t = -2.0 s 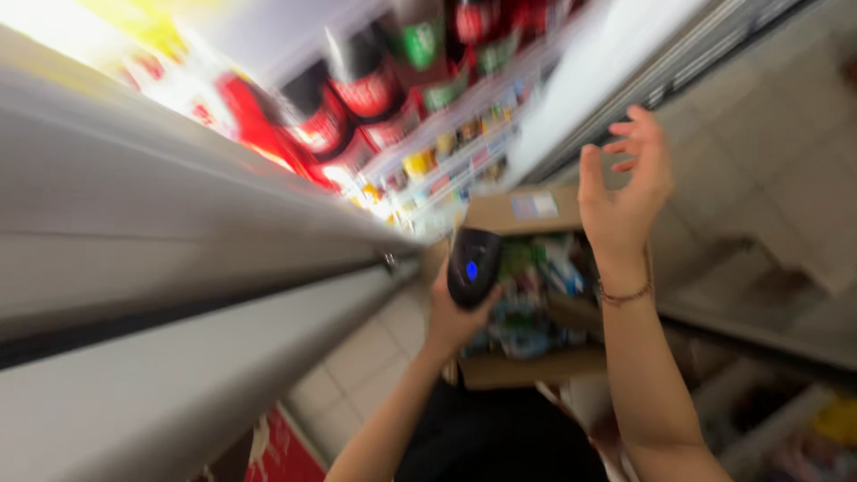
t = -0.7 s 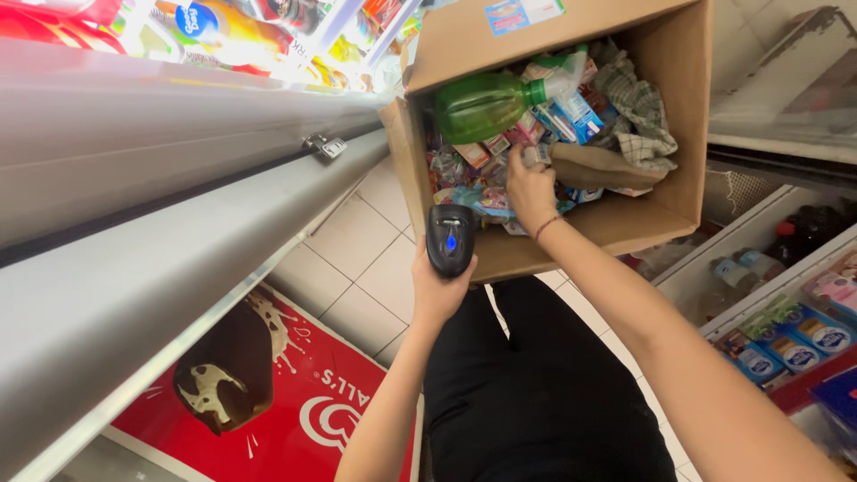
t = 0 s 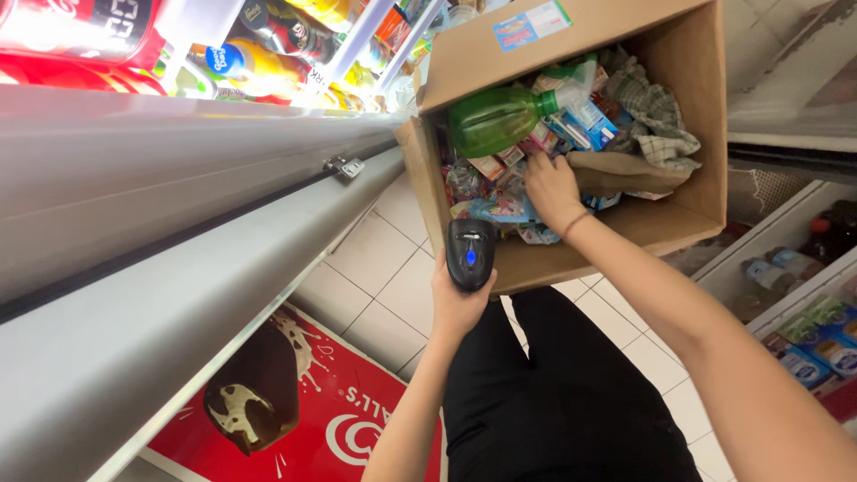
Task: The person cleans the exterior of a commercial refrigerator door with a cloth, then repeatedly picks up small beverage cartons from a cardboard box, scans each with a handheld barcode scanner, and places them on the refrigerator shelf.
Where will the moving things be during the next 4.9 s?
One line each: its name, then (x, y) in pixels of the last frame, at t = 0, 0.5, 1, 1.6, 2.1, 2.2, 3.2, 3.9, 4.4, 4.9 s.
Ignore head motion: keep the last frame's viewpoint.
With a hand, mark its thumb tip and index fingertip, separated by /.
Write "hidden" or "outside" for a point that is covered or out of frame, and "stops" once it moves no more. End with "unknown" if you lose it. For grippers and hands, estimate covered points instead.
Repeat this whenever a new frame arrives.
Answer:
black handheld barcode scanner: (470, 253) (468, 255) (465, 258) (469, 255) (468, 262) (469, 263) (607, 466) outside hidden hidden
pink Clevo carton: (540, 139) (540, 139) (540, 139) (538, 160) (537, 203) (579, 219) outside hidden hidden hidden
pale blue and white drink carton: (559, 173) (565, 177) (561, 229) stops
left hand: (492, 272)/(481, 256) (489, 275)/(477, 258) (484, 277)/(475, 261) (492, 277)/(479, 259) (494, 286)/(476, 262) (499, 293)/(484, 270) outside/(608, 457) outside unknown
right hand: (537, 180)/(535, 170) (545, 220)/(552, 199) (498, 168)/(519, 159) (481, 175)/(517, 149) (529, 202)/(550, 196) (558, 222)/(580, 214) (739, 354)/(735, 234) (746, 386)/(827, 200) unknown

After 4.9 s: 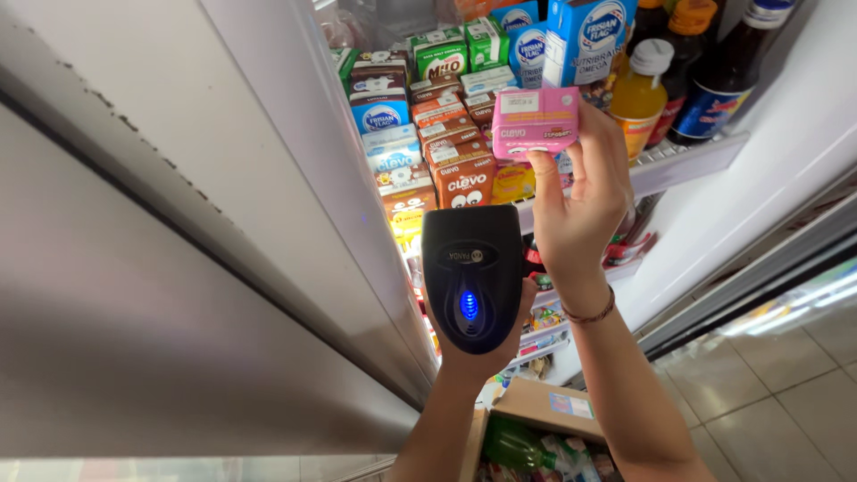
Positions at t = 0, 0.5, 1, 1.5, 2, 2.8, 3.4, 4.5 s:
black handheld barcode scanner: (471, 278) (463, 265) (466, 261) (487, 288) (510, 435) outside outside outside
pink Clevo carton: (536, 123) (519, 92) (521, 90) (481, 185) stops
orange Tango Kido carton: (544, 454) (544, 454) (544, 454) (544, 454) (544, 454) (544, 454) (537, 465) outside
left hand: (531, 284)/(497, 251) (519, 272)/(490, 249) (521, 270)/(495, 257) (537, 298)/(501, 257) (535, 466)/(516, 418) outside outside outside
right hand: (534, 145)/(560, 107) (527, 141)/(561, 93) (530, 152)/(556, 111) (529, 159)/(563, 118) (596, 360)/(618, 348) outside/(544, 472) outside/(542, 465) outside

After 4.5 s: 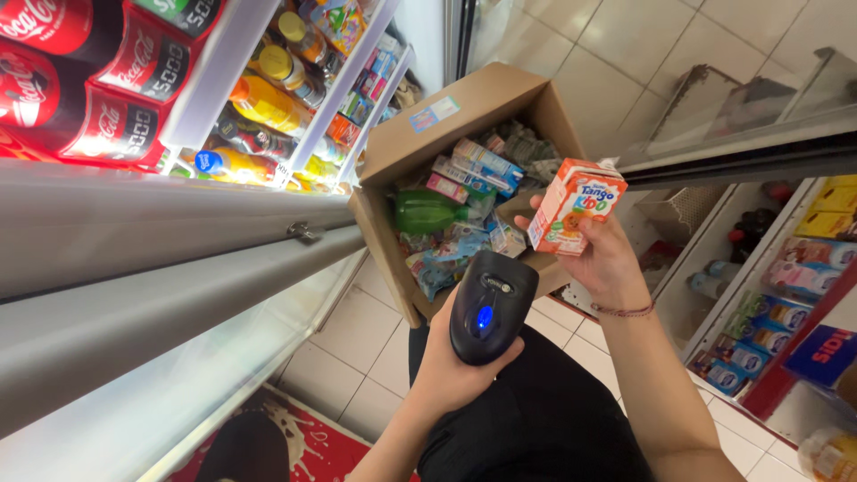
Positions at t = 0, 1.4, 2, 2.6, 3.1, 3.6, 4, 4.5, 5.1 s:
black handheld barcode scanner: (491, 307) outside outside outside outside (401, 271) (422, 269) stops
orange Tango Kido carton: (577, 206) outside hidden hidden outside stops
left hand: (521, 344)/(497, 284) (32, 282)/outside unknown

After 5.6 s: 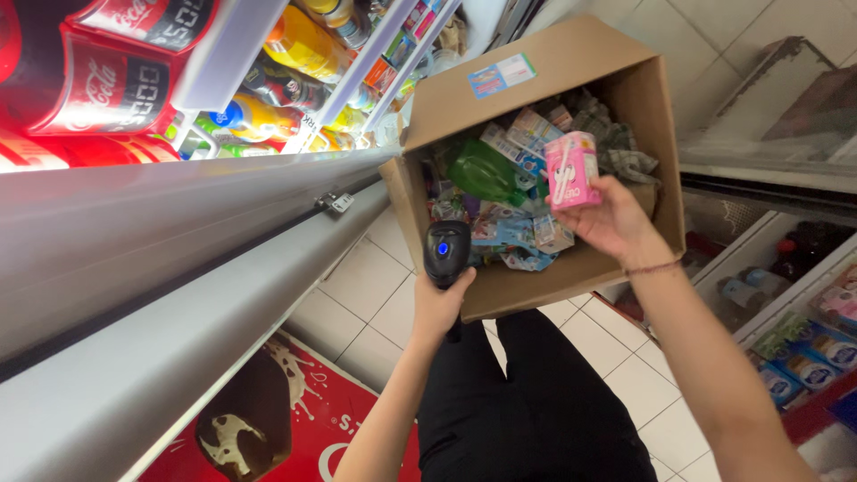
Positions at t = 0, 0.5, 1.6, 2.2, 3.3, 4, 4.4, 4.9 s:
black handheld barcode scanner: (446, 253) (538, 321) (556, 361) (487, 315) hidden hidden outside (397, 266)
pink Clevo carton: (572, 171) (689, 225) (635, 265) (645, 383) hidden hidden hidden hidden
left hand: (473, 272)/(462, 268) (560, 358)/(539, 312) (587, 416)/(562, 309) (532, 409)/(532, 322) unknown
right hand: (593, 177)/(564, 171) (635, 244)/(599, 174) (626, 267)/(594, 199) (571, 311)/(609, 327) unknown

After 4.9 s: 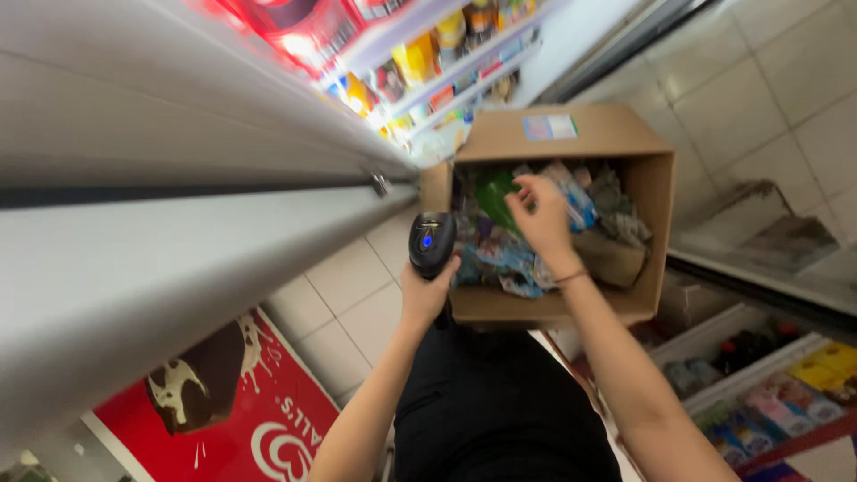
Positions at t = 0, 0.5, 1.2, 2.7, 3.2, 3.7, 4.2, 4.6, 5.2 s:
black handheld barcode scanner: (431, 245) (456, 265) (469, 256) (503, 228) (559, 196) (576, 225) (573, 316) stops
open cardboard box: (556, 221) (556, 221) (556, 221) (556, 221) (556, 221) (549, 241) (538, 254) (529, 269) (526, 304)
green spray bottle: (498, 198) (497, 194) (479, 219) (453, 282) stops
green checked cloth: (616, 208) (616, 208) (616, 208) (550, 234) (469, 250) (491, 307) stops
tan cloth: (609, 257) (609, 257) (609, 257) hidden (540, 232) (552, 348) stops
left hand: (457, 259)/(445, 249) (473, 281)/(459, 268) (479, 275)/(470, 262) (497, 250)/(487, 238) (531, 217)/(521, 199) (537, 242)/(551, 216) (513, 187)/(519, 179) (497, 203)/(500, 197) (495, 237)/(501, 228)
right hand: (509, 195)/(516, 179) (497, 226)/(513, 187) (496, 237)/(491, 228) (561, 252)/(570, 242) (491, 237)/(502, 218) (546, 299)/(582, 312) (540, 310)/(558, 307) (544, 324)/(556, 317) (545, 356)/(559, 347)

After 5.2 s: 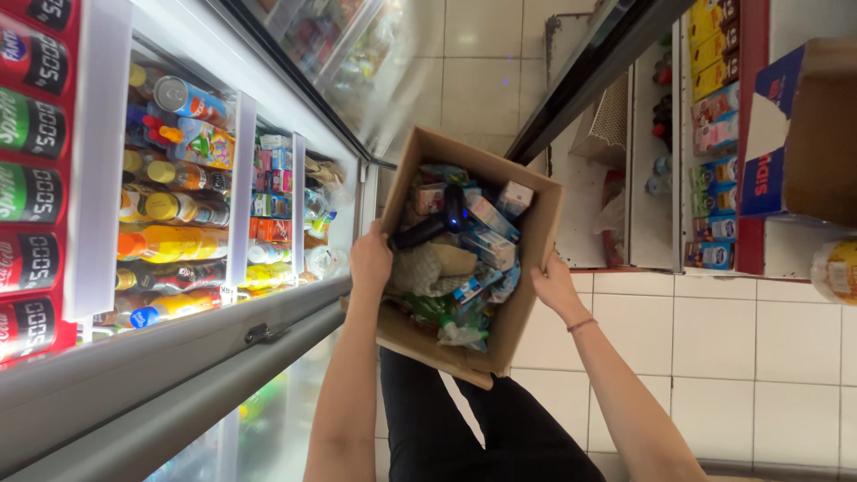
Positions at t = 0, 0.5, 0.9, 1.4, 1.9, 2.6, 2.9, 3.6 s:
open cardboard box: (462, 254) (503, 277) (506, 259) (515, 255) (546, 257) (525, 263) (523, 257) (514, 278)
glass refrigerator door: (422, 74) (422, 74) (422, 74) outside outside (354, 67) (339, 75) (328, 119)
left hand: (383, 235)/(380, 222) (424, 257)/(418, 241) (453, 195)/(443, 156) (559, 100)/(527, 78) (555, 92)/(528, 98) (476, 63)/(456, 58) (434, 111)/(415, 104) (341, 201)/(327, 188)
right hand: (534, 265)/(538, 243) (575, 280)/(579, 260) (579, 268)/(607, 245) (589, 254)/(613, 233) (443, 264)/(457, 238) (463, 320)/(459, 292) (480, 333)/(469, 305) (386, 210)/(390, 160)

